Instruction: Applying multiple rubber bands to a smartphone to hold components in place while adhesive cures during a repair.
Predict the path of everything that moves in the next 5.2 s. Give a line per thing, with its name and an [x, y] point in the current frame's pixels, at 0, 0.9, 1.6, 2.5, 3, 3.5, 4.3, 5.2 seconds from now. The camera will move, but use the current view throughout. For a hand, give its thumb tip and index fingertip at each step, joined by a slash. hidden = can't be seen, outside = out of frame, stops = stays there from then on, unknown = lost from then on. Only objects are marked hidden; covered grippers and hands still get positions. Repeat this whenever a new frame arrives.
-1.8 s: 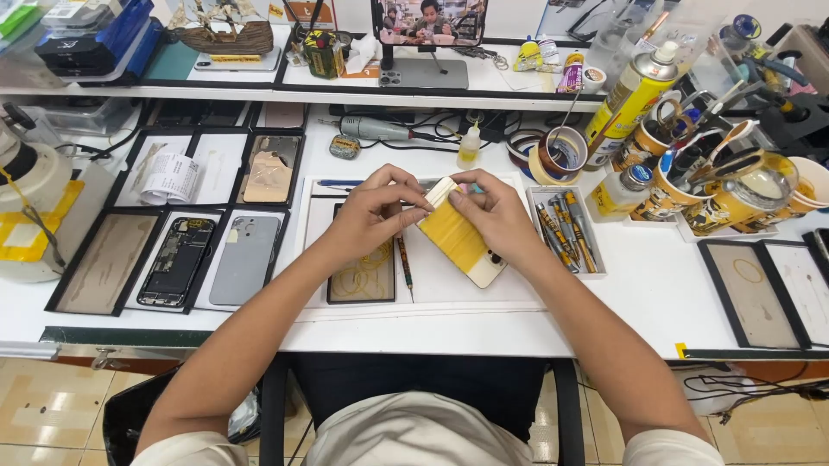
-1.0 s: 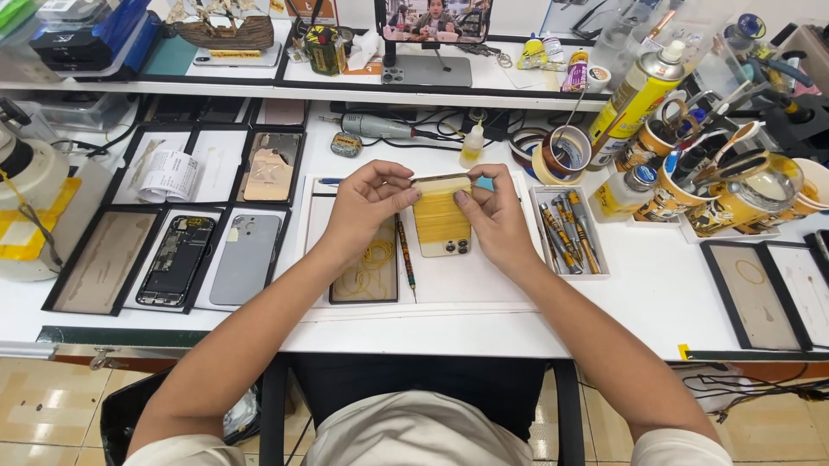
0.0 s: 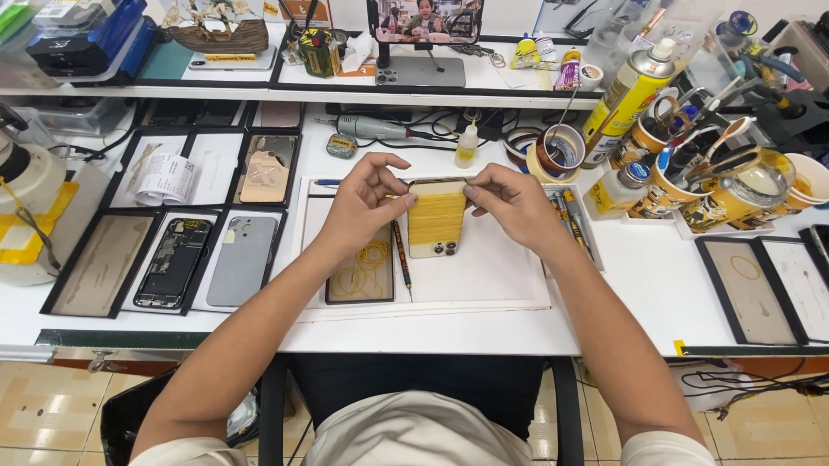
gold smartphone wrapped in yellow rubber bands: [437, 219] [435, 216] [452, 253] [473, 224] [471, 271] [460, 259] [435, 218] [436, 215]
yellow rubber band: hidden [370, 246] [405, 189] [428, 201] [435, 234] [436, 221] [429, 190] [436, 188]
left hand: [413, 199]/[404, 166] [372, 248]/[370, 230] [395, 190]/[395, 173] [411, 192]/[404, 230] [427, 220]/[432, 235] [432, 222]/[438, 217] [415, 191]/[408, 174] [419, 195]/[413, 174]
right hand: [466, 190]/[464, 193] [444, 203]/[443, 185] [438, 223]/[426, 194] [476, 183]/[468, 175] [442, 243]/[434, 241] [444, 222]/[434, 214] [451, 193]/[450, 178] [465, 177]/[460, 176]

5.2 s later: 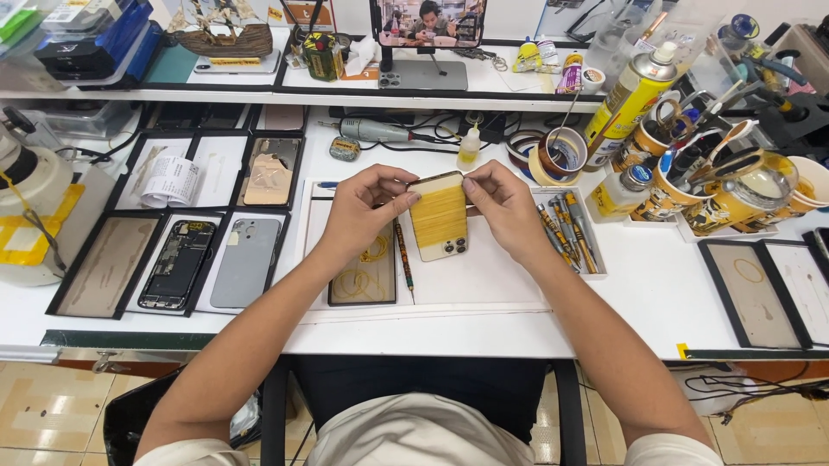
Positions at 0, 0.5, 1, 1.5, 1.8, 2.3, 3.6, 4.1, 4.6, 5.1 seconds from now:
gold smartphone wrapped in yellow rubber bands: [438, 216] [447, 204] [448, 222] [450, 222] [444, 240] [441, 255] [454, 279] [461, 245] [444, 223] [436, 221]
yellow rubber band: hidden hidden [375, 250] [371, 253] [378, 249] [403, 203] [419, 244] [435, 210] [431, 191] [429, 190]
left hand: [421, 197]/[415, 176] [381, 246]/[373, 224] [372, 272]/[373, 255] [374, 247]/[380, 237] [380, 237]/[386, 228] [387, 200]/[391, 192] [424, 217]/[417, 243] [425, 223]/[427, 215] [409, 197]/[412, 187] [410, 191]/[402, 168]
right hand: [467, 179]/[462, 178] [458, 188]/[458, 175] [452, 194]/[450, 185] [456, 193]/[453, 183] [442, 215]/[438, 201] [428, 225]/[422, 202] [426, 251]/[412, 248] [449, 211]/[439, 195] [454, 194]/[450, 175] [452, 198]/[451, 179]

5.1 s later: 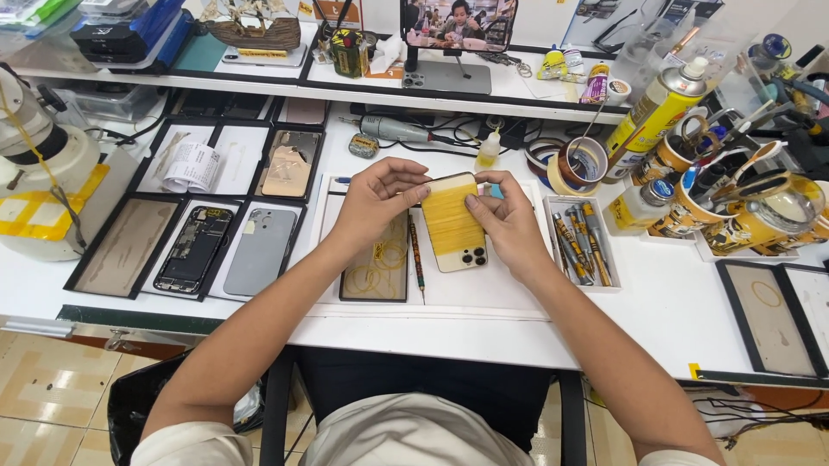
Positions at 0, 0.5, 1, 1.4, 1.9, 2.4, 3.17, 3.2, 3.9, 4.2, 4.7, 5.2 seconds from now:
gold smartphone wrapped in yellow rubber bands: [453, 221] [457, 218] [457, 215] [453, 219] [467, 234] [455, 261] [458, 259] [458, 258] [474, 227] [474, 226] [464, 283] [465, 274]
yellow rubber band: hidden hidden hidden [388, 250] [401, 210] [432, 203] [439, 212] [439, 211] [450, 192] [450, 194] [427, 248] [438, 236]
left hand: [429, 190]/[423, 167] [437, 195]/[429, 173] [436, 196]/[426, 173] [390, 246]/[385, 232] [399, 210]/[405, 194] [421, 203]/[428, 193] [430, 219]/[437, 206] [431, 220]/[438, 207] [426, 206]/[428, 188] [426, 209]/[429, 186] [433, 222]/[403, 250] [437, 226]/[445, 223]
right hand: [470, 199]/[470, 181] [492, 183]/[488, 180] [490, 181]/[486, 182] [460, 207]/[463, 184] [464, 204]/[460, 189] [439, 234]/[434, 202] [447, 226]/[445, 202] [448, 225]/[446, 201] [483, 189]/[487, 173] [482, 190]/[489, 173] [451, 257]/[443, 235] [444, 249]/[441, 232]

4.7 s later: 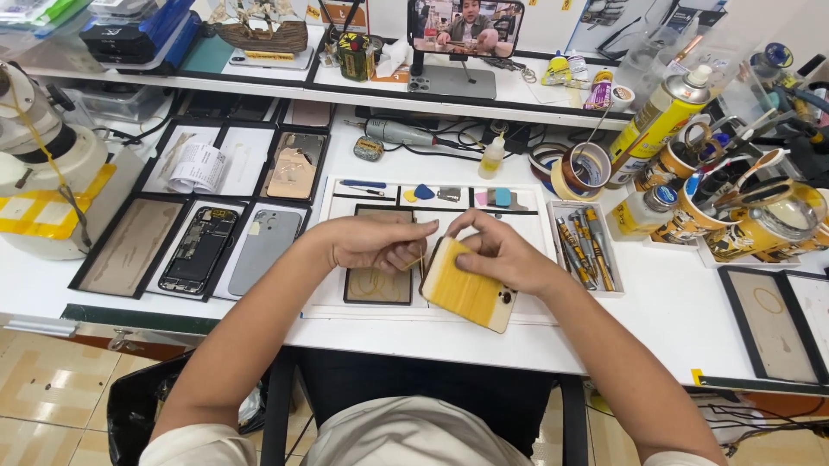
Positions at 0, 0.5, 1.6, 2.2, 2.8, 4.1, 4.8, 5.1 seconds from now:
gold smartphone wrapped in yellow rubber bands: [469, 285] [470, 276] [471, 239] [474, 231] [472, 228] [452, 214] stops
yellow rubber band: [433, 250] [443, 238] [453, 202] [459, 196] [459, 190] stops
left hand: [439, 224]/[409, 252] [443, 228]/[451, 225] [434, 203]/[444, 197] [433, 202]/[435, 187] [438, 200]/[437, 184] [432, 192]/[428, 183] stops
right hand: [456, 259]/[448, 237] [450, 251]/[446, 234] [472, 207]/[471, 188] [481, 197]/[481, 180] [478, 199]/[484, 179] [487, 189]/[482, 185] [492, 188]/[491, 169] [488, 191]/[484, 181]

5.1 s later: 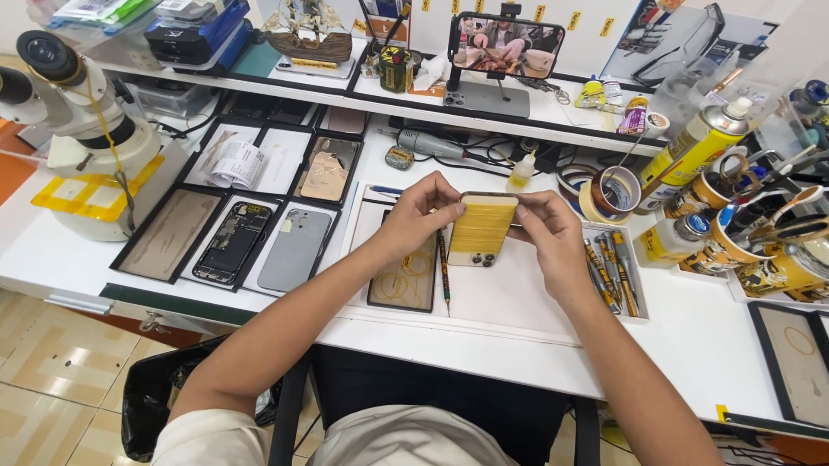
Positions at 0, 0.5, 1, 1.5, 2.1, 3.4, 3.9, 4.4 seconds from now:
gold smartphone wrapped in yellow rubber bands: [481, 228] [483, 229] [486, 228] [492, 230] [491, 237] [515, 240] [500, 282] [487, 289]
yellow rubber band: hidden hidden [417, 265] [425, 249] [437, 242] [477, 210] [465, 244] [459, 225]
left hand: [463, 210]/[458, 199] [462, 211]/[459, 198] [423, 263]/[421, 259] [426, 243]/[434, 239] [433, 236]/[437, 231] [465, 225]/[453, 241] [464, 246]/[448, 254] [462, 224]/[465, 221]
right hand: [520, 208]/[517, 197] [486, 223]/[489, 200] [494, 222]/[495, 197] [504, 215]/[507, 197] [503, 216]/[501, 200] [528, 206]/[522, 191] [499, 252]/[490, 236] [475, 264]/[465, 246]

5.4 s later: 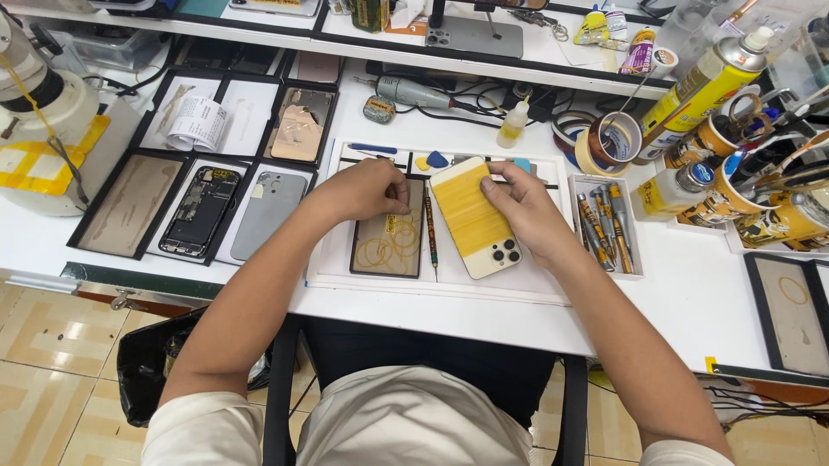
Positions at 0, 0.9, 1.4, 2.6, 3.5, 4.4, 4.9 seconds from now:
gold smartphone wrapped in yellow rubber bands: [474, 217] [479, 238] [489, 229] [473, 218] [472, 240] [506, 188] [501, 194]
yellow rubber band: [402, 223] [459, 181] [469, 186] [458, 168] [467, 181] [463, 168] [462, 180]
left hand: [405, 212]/[400, 206] [454, 186]/[459, 170] [458, 193]/[460, 179] [452, 166]/[458, 162] [444, 153]/[475, 154] [454, 175]/[461, 163] [459, 183]/[446, 203]
right hand: [482, 180]/[475, 170] [468, 202]/[460, 188] [484, 188]/[479, 178] [481, 193]/[474, 171] [463, 213]/[456, 201] [526, 153]/[521, 144] [518, 157]/[512, 153]

